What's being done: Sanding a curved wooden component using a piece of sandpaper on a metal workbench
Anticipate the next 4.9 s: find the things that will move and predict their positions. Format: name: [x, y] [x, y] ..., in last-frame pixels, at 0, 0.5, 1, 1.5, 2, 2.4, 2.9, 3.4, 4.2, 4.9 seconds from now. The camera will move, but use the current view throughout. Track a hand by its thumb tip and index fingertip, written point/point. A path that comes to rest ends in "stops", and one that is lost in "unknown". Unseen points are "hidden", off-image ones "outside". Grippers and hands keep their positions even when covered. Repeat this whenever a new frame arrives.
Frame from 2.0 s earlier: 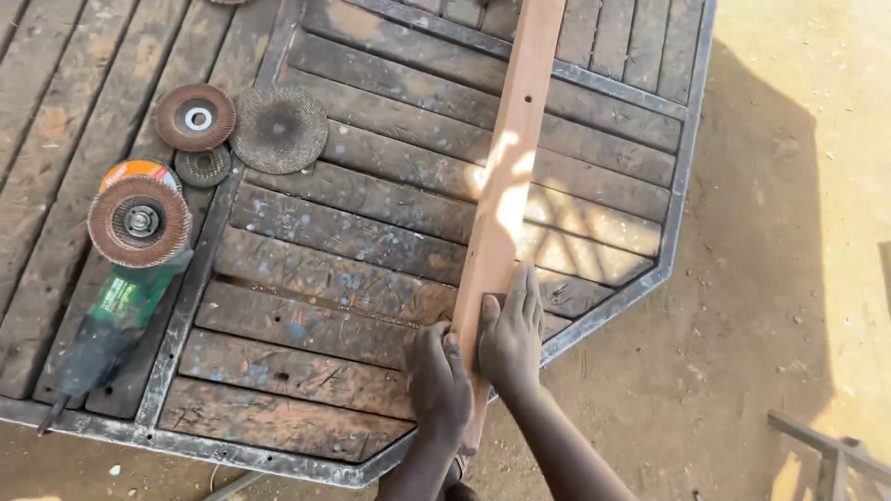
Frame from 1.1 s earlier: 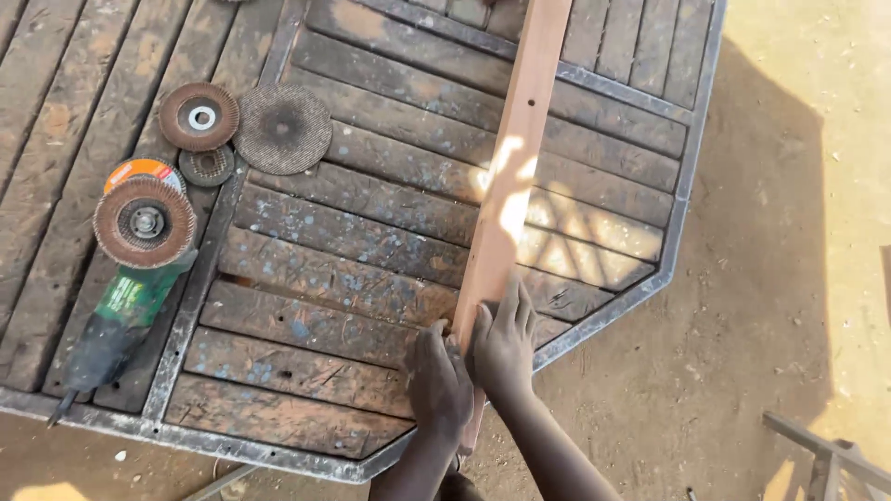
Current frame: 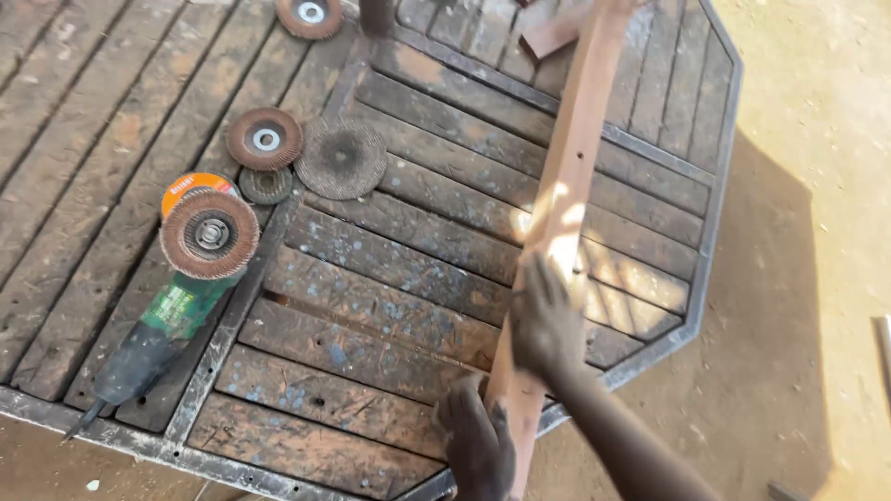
long curved wooden slat with holes: [576, 153] [587, 180] [598, 191] [590, 199] [587, 202] [585, 200] [590, 194] [590, 200] [591, 202] [627, 160]
folded piece of sandpaper: hidden hidden hidden outside [524, 452] [528, 463] [547, 464] [537, 457] [500, 493] outside
left hand: [498, 396]/[481, 371] [414, 398]/[431, 372] [538, 387]/[505, 347] [524, 376]/[498, 348] [529, 376]/[501, 349] [535, 373]/[507, 343] [531, 376]/[503, 344] [536, 374]/[509, 339] [531, 378]/[506, 343] [535, 375]/[505, 325]
right hand: [519, 286]/[533, 243] [492, 408]/[494, 362] outside [547, 455]/[554, 445] [524, 408]/[546, 404] [528, 405]/[544, 408] [530, 409]/[546, 411] [529, 416]/[554, 419] [501, 432]/[539, 426] [505, 474]/[533, 455]

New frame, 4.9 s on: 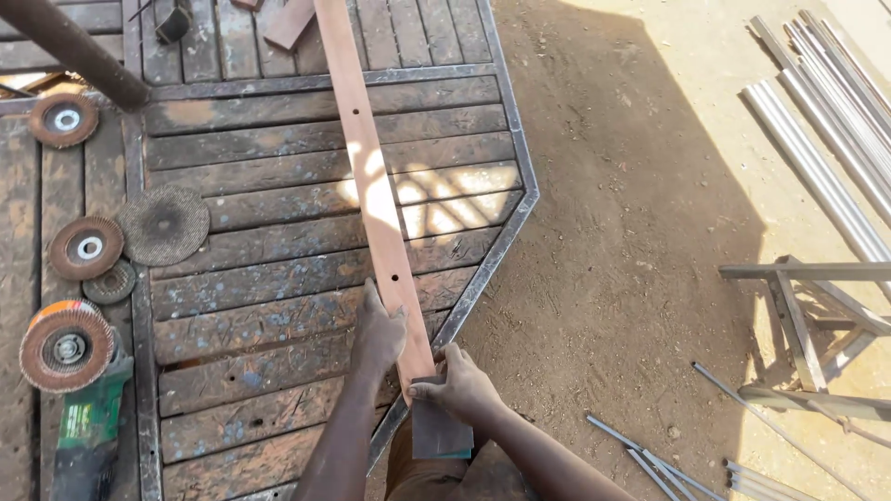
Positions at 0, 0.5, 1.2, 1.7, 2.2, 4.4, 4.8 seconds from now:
long curved wooden slat with holes: [354, 109] [362, 91] [352, 77] [352, 81] [345, 157] [348, 209] [342, 223]
folded piece of sandpaper: [441, 424] [462, 392] [486, 218] [491, 287] [472, 331] [378, 96] [358, 130]
left hand: [401, 306]/[365, 282] [413, 238]/[359, 217] [390, 166]/[347, 157] [386, 171]/[348, 160] [362, 271]/[323, 264] [354, 248]/[315, 245] [361, 247]/[316, 257]
right hand: [407, 390]/[435, 365] [432, 379]/[444, 353] [491, 200]/[504, 199] [501, 286]/[512, 288] [476, 337]/[476, 340] [393, 112]/[368, 95] [372, 106]/[336, 83]

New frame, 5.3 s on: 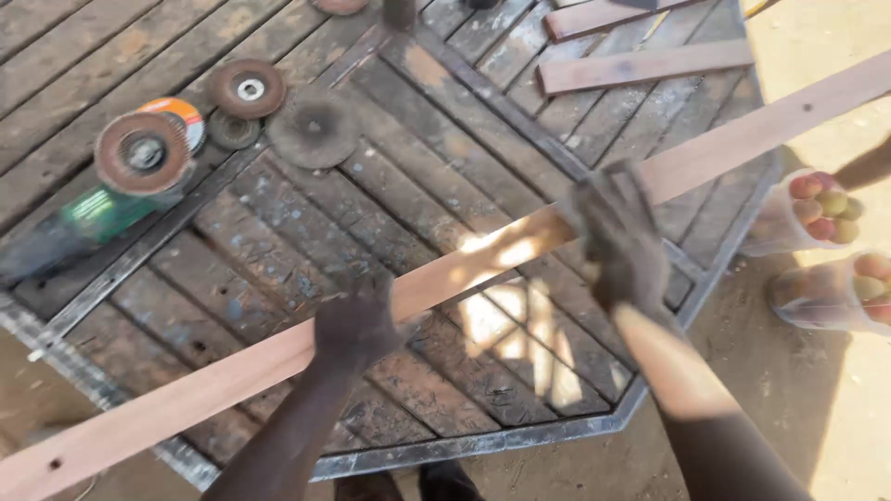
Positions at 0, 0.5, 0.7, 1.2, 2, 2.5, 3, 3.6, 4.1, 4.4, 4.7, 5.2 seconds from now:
long curved wooden slat with holes: [425, 287] [434, 283] [420, 293] [338, 300] [330, 240] [314, 246] [327, 235] [333, 230] [329, 237] [333, 238] [315, 245] [306, 255]
folded piece of sandpaper: [592, 223] [514, 251] [503, 255] [388, 251] [377, 178] [354, 192] [398, 150] [381, 173] [363, 199] [377, 202] [378, 215] [374, 204]
left hand: [425, 311]/[384, 283] [429, 318]/[400, 275] [427, 321]/[399, 281] [329, 349]/[282, 320] [333, 278]/[294, 252] [331, 259]/[291, 243] [282, 237]/[278, 250] [285, 240]/[278, 250] [281, 236]/[275, 248] [284, 236]/[277, 249] [278, 251]/[280, 249] [235, 272]/[238, 265]
right hand: [574, 254]/[565, 201] [534, 303]/[537, 255] [510, 291]/[512, 242] [393, 301]/[365, 241] [373, 221]/[358, 173] [341, 227]/[341, 181] [384, 173]/[370, 149] [366, 208]/[366, 186] [346, 232]/[346, 219] [362, 226]/[353, 216] [403, 245]/[373, 193] [375, 221]/[360, 194]

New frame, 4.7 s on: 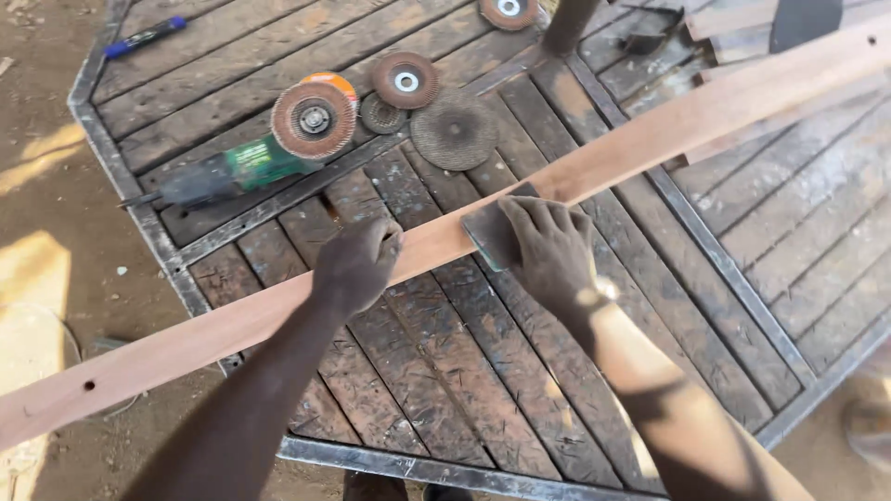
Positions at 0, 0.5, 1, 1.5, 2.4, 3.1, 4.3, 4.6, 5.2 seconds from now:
long curved wooden slat with holes: [434, 244] [419, 251] [403, 252] [407, 250] [404, 248] [410, 254] [406, 253] stops
folded piece of sandpaper: [501, 230] [509, 219] [471, 250] [423, 286] [423, 279] [470, 256] [494, 285] [515, 307] [505, 311]
left hand: [403, 241]/[398, 239] [355, 251]/[352, 244] [328, 248]/[322, 264] [332, 249]/[323, 265] [330, 251]/[322, 262] [328, 250]/[318, 263] [312, 242]/[308, 238] stops
right hand: [515, 264]/[505, 208] [505, 235]/[497, 206] [474, 264]/[453, 238] [459, 280]/[439, 261] [433, 290]/[425, 261] [465, 263]/[450, 245] [488, 288]/[497, 269] [524, 320]/[550, 304] [513, 347]/[517, 300]

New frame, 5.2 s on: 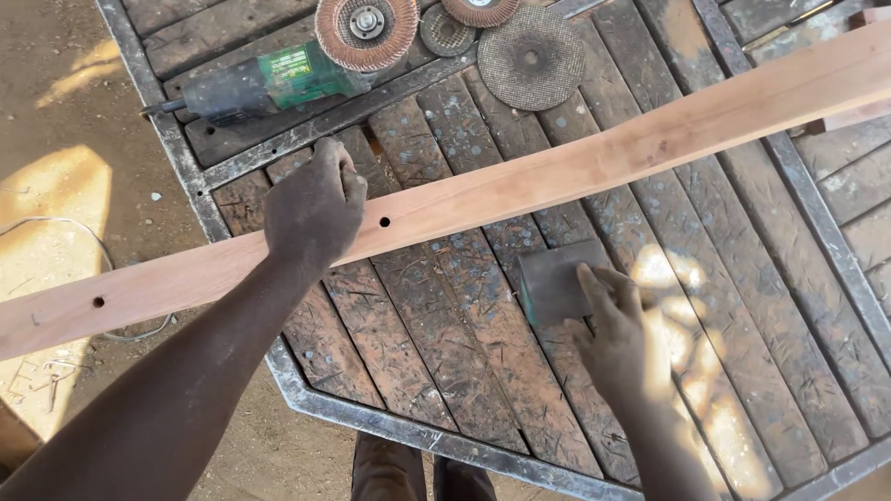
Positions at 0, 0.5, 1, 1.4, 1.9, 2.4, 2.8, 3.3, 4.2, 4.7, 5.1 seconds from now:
folded piece of sandpaper: [562, 283] [516, 306] [519, 314] [548, 211] [585, 271] [528, 216] [459, 236] [538, 206] [571, 197] [539, 215] [563, 204]
right hand: [565, 325]/[580, 271] [502, 352]/[529, 274] [531, 328]/[505, 283] [549, 210]/[541, 180] [572, 292]/[576, 251] [500, 211]/[496, 186] [462, 241]/[441, 217] [513, 228]/[503, 196] [535, 241]/[509, 202] [514, 260]/[490, 219] [523, 246]/[504, 209]

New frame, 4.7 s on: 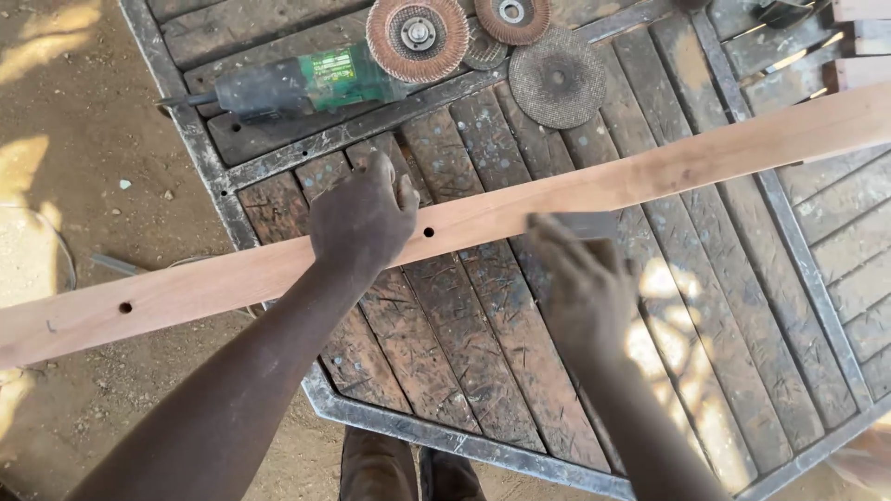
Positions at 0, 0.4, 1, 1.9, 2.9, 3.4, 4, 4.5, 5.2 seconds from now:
long curved wooden slat with holes: [494, 216] [494, 208] [495, 206] [508, 215] [529, 200] [548, 191] [670, 197] [658, 240] [763, 241]
folded piece of sandpaper: [582, 230] [605, 220] [582, 212] [585, 190] [827, 79] [828, 112] outside outside outside
left hand: [407, 182]/[388, 186] [402, 182]/[387, 186] [396, 175]/[386, 177] [421, 179]/[398, 192] [414, 167]/[398, 186] [502, 213]/[462, 157] [757, 232]/[784, 147] [858, 245]/outside outside/[863, 226]
right hand: [555, 271]/[534, 231] [564, 257]/[547, 222] [538, 244]/[519, 219] [537, 219]/[540, 167] [835, 61]/[813, 83] [833, 111]/[829, 129] outside outside outside

